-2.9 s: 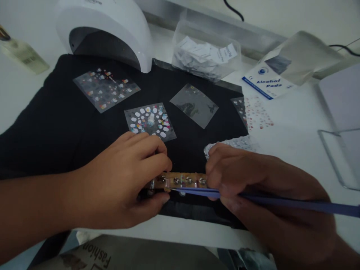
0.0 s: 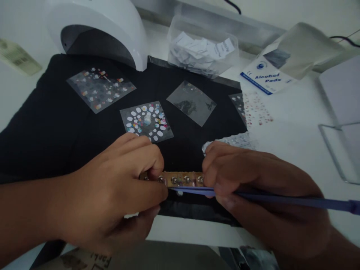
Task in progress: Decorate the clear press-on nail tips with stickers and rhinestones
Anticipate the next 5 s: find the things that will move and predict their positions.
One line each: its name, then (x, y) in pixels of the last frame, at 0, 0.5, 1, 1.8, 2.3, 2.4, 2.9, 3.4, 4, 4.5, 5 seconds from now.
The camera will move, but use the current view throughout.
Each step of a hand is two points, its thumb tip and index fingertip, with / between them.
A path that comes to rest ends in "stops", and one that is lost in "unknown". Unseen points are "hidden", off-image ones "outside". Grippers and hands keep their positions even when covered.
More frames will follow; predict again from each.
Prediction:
purple tweezers: (264, 198) (274, 191) (303, 177) (339, 156) (338, 160) (349, 160) hidden outside (339, 159) (297, 167) hidden
clear sticker sheet with white ovals and colorful cartoons: (146, 122) (146, 122) (146, 122) (146, 122) (146, 122) (146, 122) (146, 122) (153, 121) (155, 118) (162, 119) (204, 142)
left hand: (152, 191)/(145, 209) (151, 194)/(150, 209) (152, 181)/(173, 195) (153, 177)/(178, 194) (153, 181)/(174, 196) (154, 181)/(173, 195) (151, 121)/(156, 87) (156, 139)/(157, 99) (154, 130)/(161, 103) (163, 126)/(168, 100) (185, 155)/(210, 115)
right hand: (214, 190)/(220, 205) (227, 183)/(233, 189) (255, 168)/(269, 174) (311, 158)/(296, 152) (319, 155)/(300, 155) (335, 156)/(316, 154) unknown

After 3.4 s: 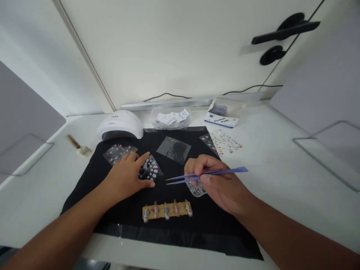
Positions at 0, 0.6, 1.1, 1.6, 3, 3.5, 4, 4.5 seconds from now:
purple tweezers: (207, 175) (200, 173) (190, 179) (190, 196) (203, 184) (204, 184) (200, 188) (202, 199)
clear sticker sheet with white ovals and colorful cartoons: (148, 167) (149, 166) (150, 166) (157, 176) (159, 167) (161, 166) (161, 163) (165, 165)
left hand: (151, 180)/(148, 153) (148, 174)/(151, 155) (151, 170)/(152, 154) (156, 185)/(161, 162) (147, 185)/(149, 169) (150, 187)/(150, 166) (152, 183)/(153, 167) (155, 189)/(157, 173)
right hand: (201, 175)/(199, 176) (193, 173)/(192, 176) (180, 180)/(174, 179) (183, 203)/(167, 196) (204, 187)/(188, 179) (204, 187)/(187, 178) (201, 195)/(183, 186) (195, 202)/(177, 196)

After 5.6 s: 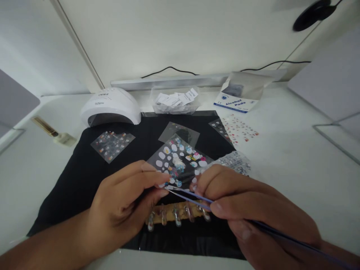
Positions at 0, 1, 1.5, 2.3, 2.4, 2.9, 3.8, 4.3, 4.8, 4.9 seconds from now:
purple tweezers: (256, 225) (255, 221) (255, 216) (255, 211) (256, 210) (257, 211) (253, 207) (235, 199) (221, 193) (220, 192)
clear sticker sheet with white ovals and colorful cartoons: (179, 163) (178, 164) (177, 163) (178, 163) (178, 163) (177, 163) (176, 163) (154, 158) (151, 157) (151, 157)
tiny blue nail sticker: hidden hidden hidden hidden hidden (168, 188) (164, 191) (162, 204) (159, 210) (160, 209)
left hand: (161, 185)/(171, 180) (159, 188)/(171, 186) (162, 191)/(173, 178) (163, 194)/(176, 179) (164, 194)/(177, 179) (163, 194)/(177, 179) (162, 186)/(169, 172) (144, 159)/(145, 157) (150, 207)/(154, 197) (152, 217)/(156, 204)
right hand: (223, 216)/(212, 225) (224, 210)/(210, 214) (229, 209)/(210, 214) (235, 210)/(213, 206) (233, 210)/(212, 207) (229, 208)/(206, 206) (231, 204)/(210, 204) (213, 199)/(203, 198) (197, 196)/(197, 200) (196, 197)/(198, 201)

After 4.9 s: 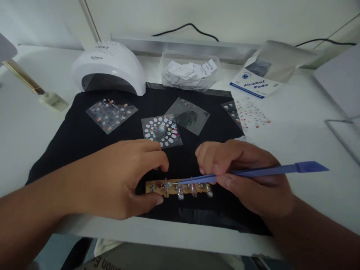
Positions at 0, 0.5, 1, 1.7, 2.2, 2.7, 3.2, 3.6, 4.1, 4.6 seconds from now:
purple tweezers: (250, 173) (262, 175) (265, 175) (274, 171) (275, 172) (251, 179) (243, 180) (241, 179) stops
tiny blue nail sticker: (169, 184) hidden hidden (179, 176) (180, 178) (168, 187) (167, 189) (166, 188) (166, 188) hidden
left hand: (158, 191)/(163, 179) (165, 181)/(170, 187) (168, 179)/(167, 190) (174, 172)/(177, 179) (172, 172)/(176, 177) (163, 199)/(161, 182) (165, 188)/(157, 190) (167, 187)/(157, 190) (167, 187)/(157, 190) (164, 192)/(163, 192)
right hand: (215, 176)/(218, 180) (228, 177)/(228, 181) (236, 179)/(230, 179) (257, 173)/(246, 173) (254, 170)/(249, 171) (218, 179)/(213, 187) (208, 180)/(209, 189) stops

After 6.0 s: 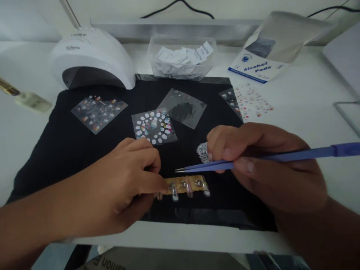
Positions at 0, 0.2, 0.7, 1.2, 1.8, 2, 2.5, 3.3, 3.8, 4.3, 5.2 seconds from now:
purple tweezers: (268, 159) (270, 157) (290, 141) (314, 134) (260, 147) (259, 164) hidden hidden hidden hidden hidden
clear sticker sheet with white ovals and colorful cartoons: (154, 127) (154, 127) (154, 127) (156, 127) (161, 132) (174, 135) (178, 148) (212, 145) (206, 153) (206, 153) (198, 152)
left hand: (149, 186)/(168, 203) (149, 184)/(170, 199) (134, 134)/(139, 136) (153, 139)/(142, 114) (154, 140)/(155, 122) (158, 140)/(160, 124) (163, 152)/(169, 133) (160, 163)/(175, 140) (165, 169)/(180, 141) (168, 171)/(182, 142) (167, 170)/(185, 148)
right hand: (236, 164)/(230, 160) (238, 160)/(228, 155) (270, 137)/(254, 138) (271, 116)/(266, 124) (233, 137)/(229, 144) (229, 159)/(222, 165) (236, 200)/(228, 217) unknown

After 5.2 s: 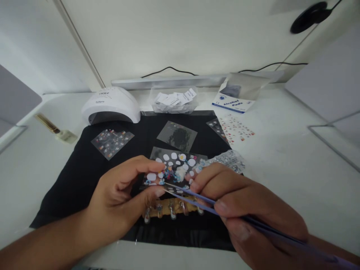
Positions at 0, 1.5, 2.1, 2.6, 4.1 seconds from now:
purple tweezers: (253, 224) (243, 221) (233, 217) (231, 209) (225, 221)
clear sticker sheet with white ovals and colorful cartoons: (175, 172) (172, 182) (170, 184) (170, 184) (165, 201)
left hand: (160, 187)/(169, 169) (161, 199)/(171, 176) (161, 196)/(173, 184) (160, 196)/(172, 186) (165, 207)/(171, 193)
right hand: (220, 218)/(215, 220) (237, 217)/(222, 225) (230, 215)/(218, 223) (234, 214)/(214, 216) (237, 240)/(212, 227)

